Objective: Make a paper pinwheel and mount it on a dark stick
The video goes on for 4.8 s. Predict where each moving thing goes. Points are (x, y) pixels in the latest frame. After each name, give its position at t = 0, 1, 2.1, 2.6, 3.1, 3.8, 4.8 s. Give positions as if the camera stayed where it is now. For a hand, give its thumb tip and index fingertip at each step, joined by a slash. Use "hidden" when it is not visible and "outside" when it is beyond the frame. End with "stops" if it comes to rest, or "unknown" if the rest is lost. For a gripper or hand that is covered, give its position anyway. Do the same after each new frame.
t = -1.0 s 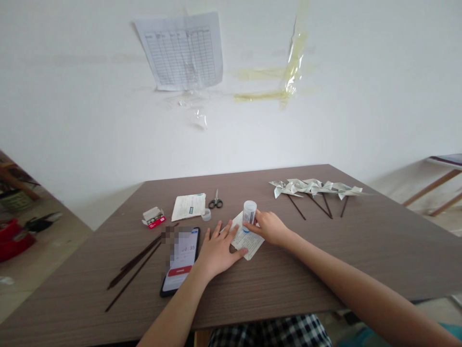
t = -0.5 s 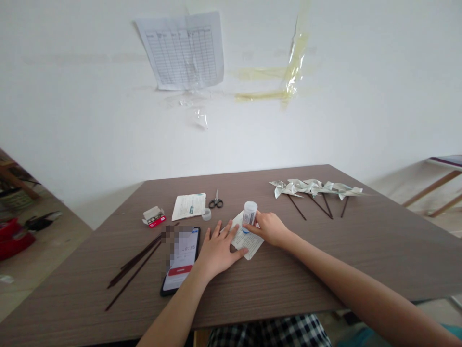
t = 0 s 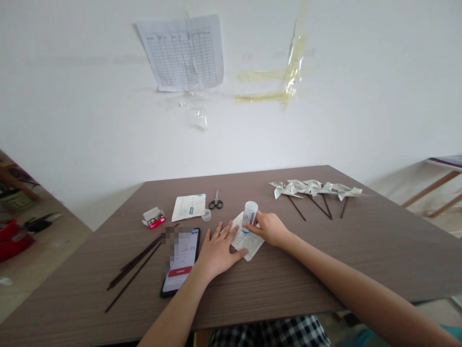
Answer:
glue bottle with blue tip: (249, 215) (249, 214) (262, 200) (261, 202) (258, 199) (239, 191) (222, 189)
left hand: (246, 250)/(239, 226) (247, 249)/(238, 227) (246, 249)/(238, 226) (247, 248)/(238, 226) (245, 249)/(237, 227) (243, 249)/(235, 227) (234, 248)/(230, 227)
right hand: (245, 225)/(251, 223) (243, 222)/(249, 222) (265, 207)/(257, 194) (258, 204)/(268, 202) (257, 204)/(257, 194) (241, 195)/(237, 187) (226, 198)/(223, 190)

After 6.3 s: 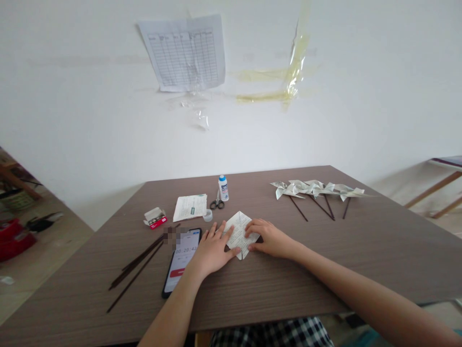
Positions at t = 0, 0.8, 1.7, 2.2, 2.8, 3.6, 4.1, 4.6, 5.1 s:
left hand: (238, 248)/(234, 227) (235, 246)/(233, 228) (238, 248)/(233, 228) (236, 242)/(236, 230) (236, 242)/(239, 224) (237, 242)/(244, 232) stops
right hand: (248, 248)/(243, 241) (251, 241)/(243, 242) (246, 234)/(250, 240) (250, 229)/(244, 225) (249, 232)/(245, 232) (249, 233)/(245, 234) stops

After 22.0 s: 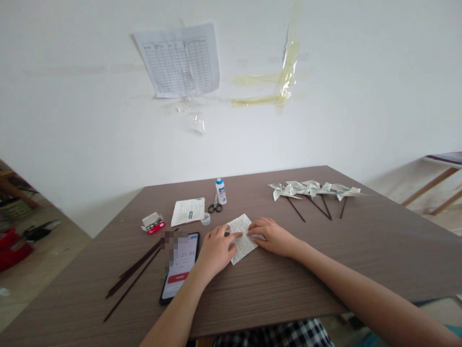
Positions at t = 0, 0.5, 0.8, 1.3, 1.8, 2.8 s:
glue bottle with blue tip: (221, 192) (221, 192) (221, 192) (221, 192) (221, 192) (233, 192)
left hand: (232, 245)/(241, 235) (231, 245)/(239, 230) (231, 245)/(235, 229) stops
right hand: (252, 238)/(245, 239) (251, 238)/(245, 239) (251, 236)/(245, 237) (245, 211)/(240, 204) (223, 203)/(222, 189) (230, 196)/(233, 190)

